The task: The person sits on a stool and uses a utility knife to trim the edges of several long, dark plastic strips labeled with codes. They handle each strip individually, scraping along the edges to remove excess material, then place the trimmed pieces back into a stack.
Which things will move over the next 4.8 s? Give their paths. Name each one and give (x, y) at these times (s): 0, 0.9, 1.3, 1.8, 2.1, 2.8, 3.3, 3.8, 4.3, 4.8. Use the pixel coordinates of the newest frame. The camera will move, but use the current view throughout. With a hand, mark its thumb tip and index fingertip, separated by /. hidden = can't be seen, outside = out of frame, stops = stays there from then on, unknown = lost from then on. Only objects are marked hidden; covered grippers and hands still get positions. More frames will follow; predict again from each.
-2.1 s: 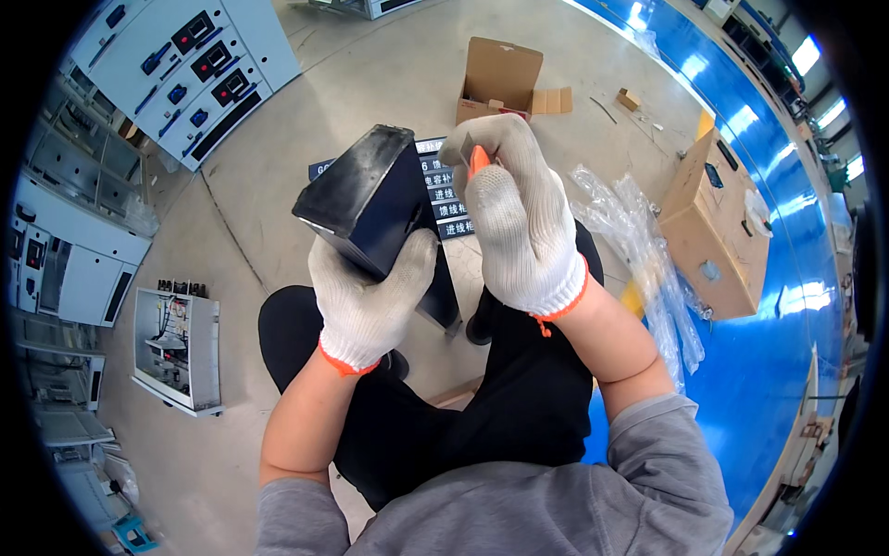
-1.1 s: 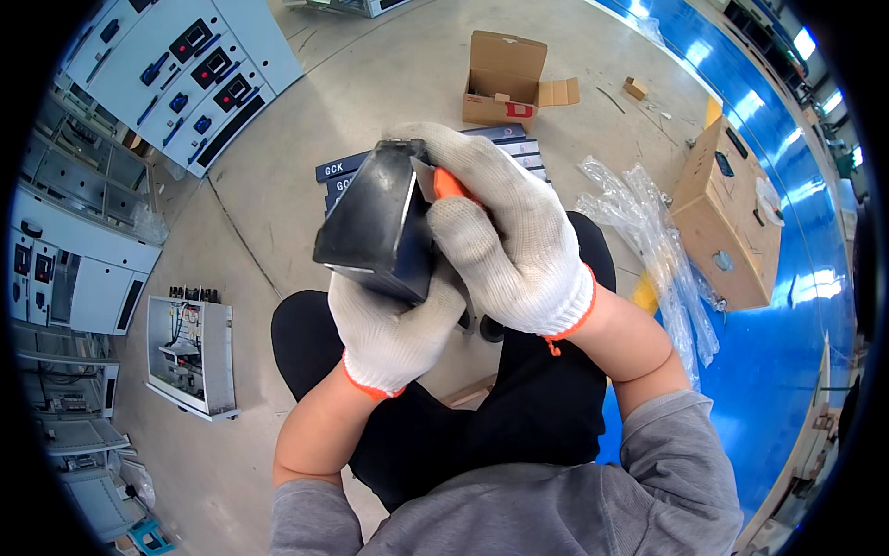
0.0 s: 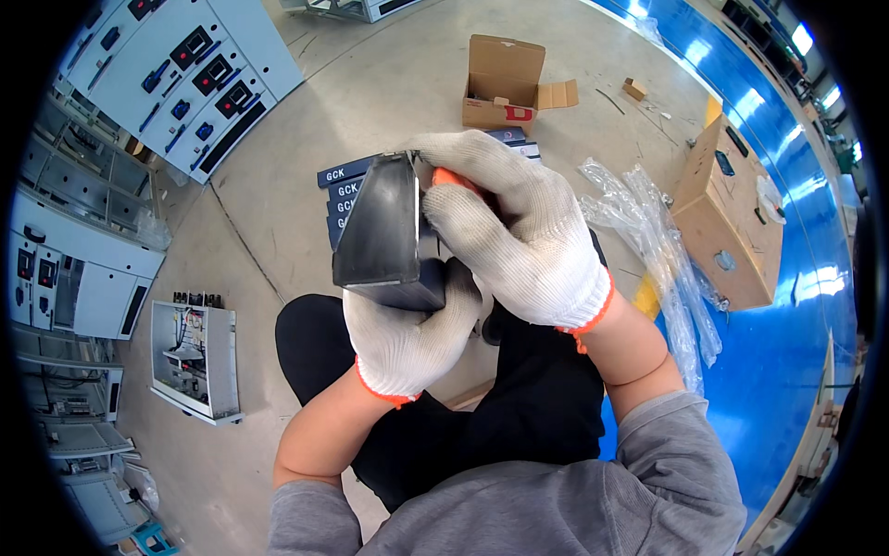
long dark plastic strip: (392, 243) (428, 260) (431, 238) (388, 225) (401, 231) (469, 254) (450, 239) (445, 243) (431, 219) (407, 227)
orange utility knife: (447, 179) (570, 176) (653, 174) (557, 195) (550, 232) (590, 295) (580, 272) (542, 252) (583, 352) (502, 233)
left hand: (475, 283)/(421, 199) (480, 298)/(465, 226) (476, 268)/(468, 240) (430, 249)/(413, 221) (451, 267)/(429, 216) (493, 299)/(436, 198) (481, 289)/(416, 198) (476, 297)/(412, 203) (469, 270)/(403, 186) (449, 267)/(415, 204)
right hand: (437, 203)/(414, 161) (481, 199)/(471, 162) (564, 151)/(555, 136) (495, 203)/(483, 203) (481, 238)/(461, 228) (492, 265)/(472, 240) (501, 258)/(499, 247) (473, 265)/(470, 238) (484, 298)/(482, 282) (475, 242)/(472, 214)

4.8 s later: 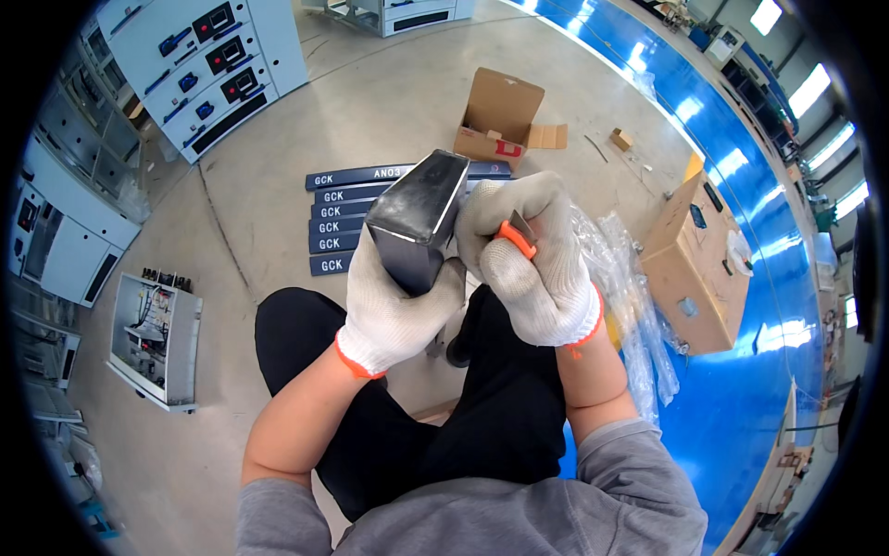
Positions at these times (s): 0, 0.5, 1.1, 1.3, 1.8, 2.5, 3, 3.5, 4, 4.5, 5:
long dark plastic strip: (418, 229) (440, 260) (452, 263) (450, 267) (438, 281) (438, 281) (471, 287) (489, 284) (499, 292) (496, 294) (480, 285)
orange utility knife: (517, 238) (502, 270) (509, 270) (508, 273) (500, 284) (505, 284) (544, 296) (560, 300) (572, 306) (595, 246) (559, 264)
left hand: (450, 271)/(428, 210) (483, 331)/(457, 199) (495, 340)/(465, 225) (491, 340)/(465, 220) (462, 331)/(437, 207) (458, 326)/(430, 210) (483, 332)/(477, 220) (500, 333)/(497, 222) (501, 334)/(497, 224) (494, 332)/(488, 224) (487, 326)/(475, 226)
right hand: (498, 240)/(492, 220) (510, 232)/(490, 235) (507, 253)/(499, 238) (509, 261)/(494, 248) (482, 308)/(469, 259) (459, 333)/(473, 264) (499, 372)/(515, 275) (514, 343)/(536, 284) (517, 347)/(549, 288) (538, 268)/(562, 254) (534, 263)/(499, 223)

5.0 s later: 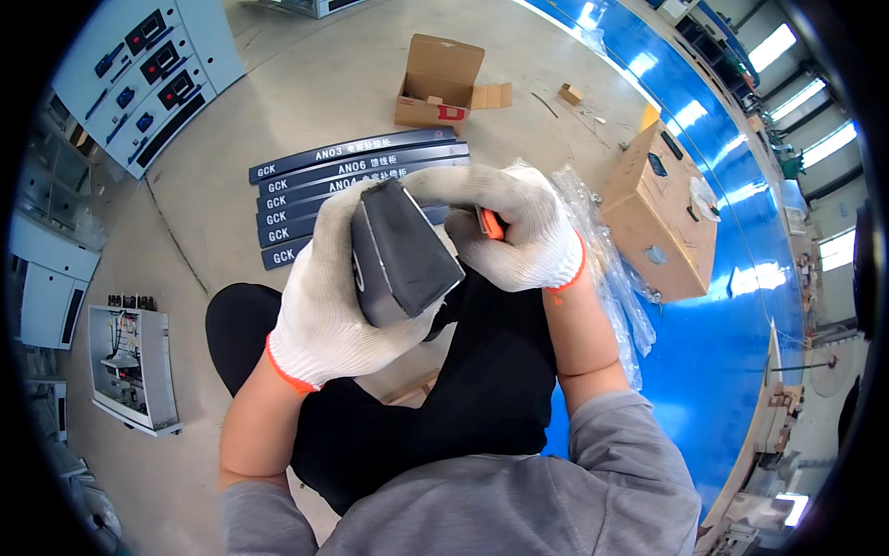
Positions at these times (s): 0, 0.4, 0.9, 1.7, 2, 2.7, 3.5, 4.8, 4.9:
long dark plastic strip: (401, 259) (410, 267) (388, 265) (444, 293) (446, 295) (432, 308) (443, 324) (234, 254) (231, 179)
orange utility knife: (490, 224) (495, 207) (469, 186) (505, 240) (497, 238) (533, 210) (498, 170) (504, 150) (575, 147)
left hand: (418, 303)/(388, 194) (424, 317)/(398, 197) (410, 324)/(377, 194) (447, 351)/(445, 213) (449, 350)/(445, 216) (427, 367)/(447, 231) (454, 371)/(457, 246) (64, 376)/(55, 338) (70, 375)/(68, 343)
right hand: (463, 226)/(412, 186) (492, 198)/(451, 208) (441, 209)/(418, 161) (486, 257)/(459, 209) (487, 250)/(457, 212) (491, 252)/(454, 199) (488, 275)/(476, 257) (486, 131)/(491, 155) (554, 115)/(535, 126)

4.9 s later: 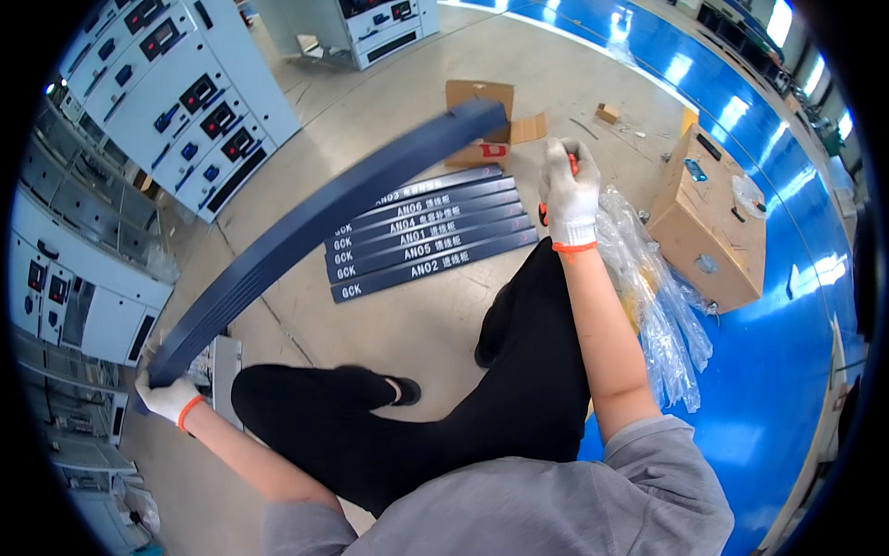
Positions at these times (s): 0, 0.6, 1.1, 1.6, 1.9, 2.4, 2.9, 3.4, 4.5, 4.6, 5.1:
long dark plastic strip: (299, 222) (425, 207) (496, 259) (393, 257) (385, 271) (353, 289) (373, 289) (387, 296) (411, 296) (412, 296) (416, 305)
orange utility knife: (571, 167) (544, 226) (494, 229) (433, 233) (422, 240) (426, 285) (432, 311) (430, 314) (474, 316) (475, 316) (476, 329)
left hand: (145, 368)/(146, 345) (212, 326)/(218, 312) (333, 308)/(329, 284) (430, 307)/(380, 236) (423, 306)/(366, 232) (415, 315)/(335, 218) (461, 339)/(389, 228) (468, 358)/(406, 236) (478, 355)/(448, 262) (478, 355)/(450, 262) (488, 356)/(429, 248)
right hand: (545, 142)/(536, 155) (602, 185)/(549, 126) (504, 302)/(456, 217) (404, 293)/(369, 215) (404, 273)/(396, 244) (413, 320)/(393, 285) (427, 338)/(411, 289) (442, 335)/(435, 297) (457, 351)/(448, 295) (464, 352)/(449, 292) (476, 359)/(445, 305)

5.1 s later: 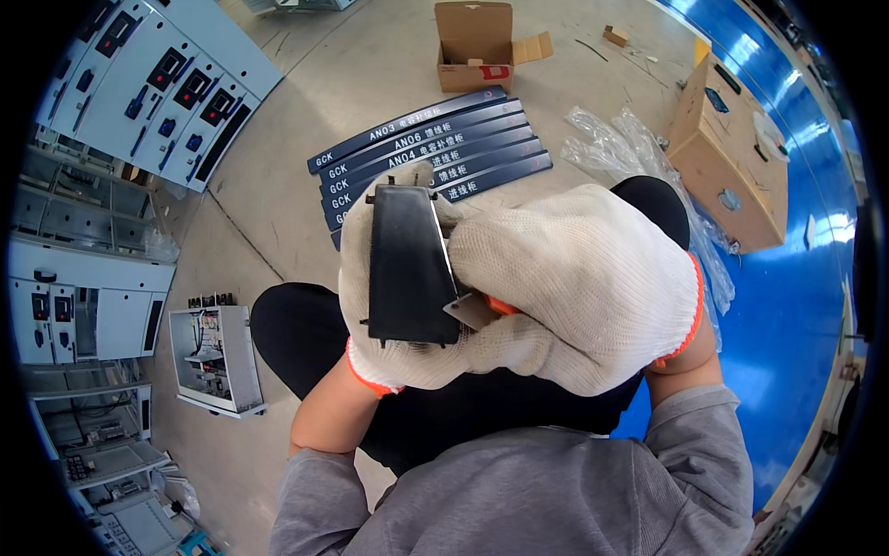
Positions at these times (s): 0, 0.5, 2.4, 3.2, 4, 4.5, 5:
long dark plastic strip: (410, 270) (423, 281) (434, 279) (365, 288) hidden hidden (378, 317)
orange utility knife: (496, 306) (496, 320) (559, 189) (459, 232) (462, 245) (460, 244) (461, 253)
left hand: (512, 332)/(422, 188) (508, 347)/(428, 182) (498, 317)/(436, 199) (419, 314)/(406, 242) unknown
right hand: (498, 348)/(449, 273) (489, 353)/(465, 292) (501, 197)/(484, 187) (448, 270)/(390, 192) (461, 277)/(404, 202) (463, 267)/(404, 205) (460, 284)/(399, 229)

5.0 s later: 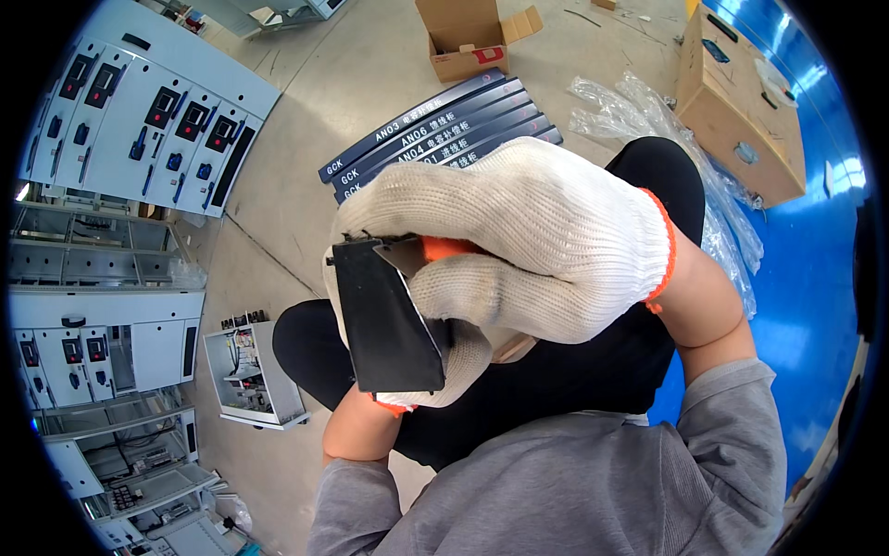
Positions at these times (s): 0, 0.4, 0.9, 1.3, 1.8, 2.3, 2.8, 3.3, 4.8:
long dark plastic strip: (385, 320) (375, 310) (378, 308) (380, 311) (389, 298) (332, 231) (290, 245) (286, 264) (298, 266)
orange utility knife: (442, 249) (420, 238) (470, 205) (498, 191) (493, 223) (418, 139) (357, 201) (343, 228) (359, 202)
left hand: (489, 327)/(464, 245) (488, 332)/(445, 236) (465, 303)/(447, 251) (453, 304)/(449, 263) (468, 299)/(424, 227) (357, 255)/(327, 175) (285, 276)/(250, 200) (244, 284)/(237, 229) (325, 272)/(272, 229)
right hand: (443, 281)/(376, 233) (413, 288)/(350, 231) (414, 262)/(372, 210) (420, 246)/(415, 222) (449, 262)/(454, 238) (425, 172)/(394, 153) (366, 245)/(298, 162) (377, 259)/(284, 184) (366, 239)/(306, 196)

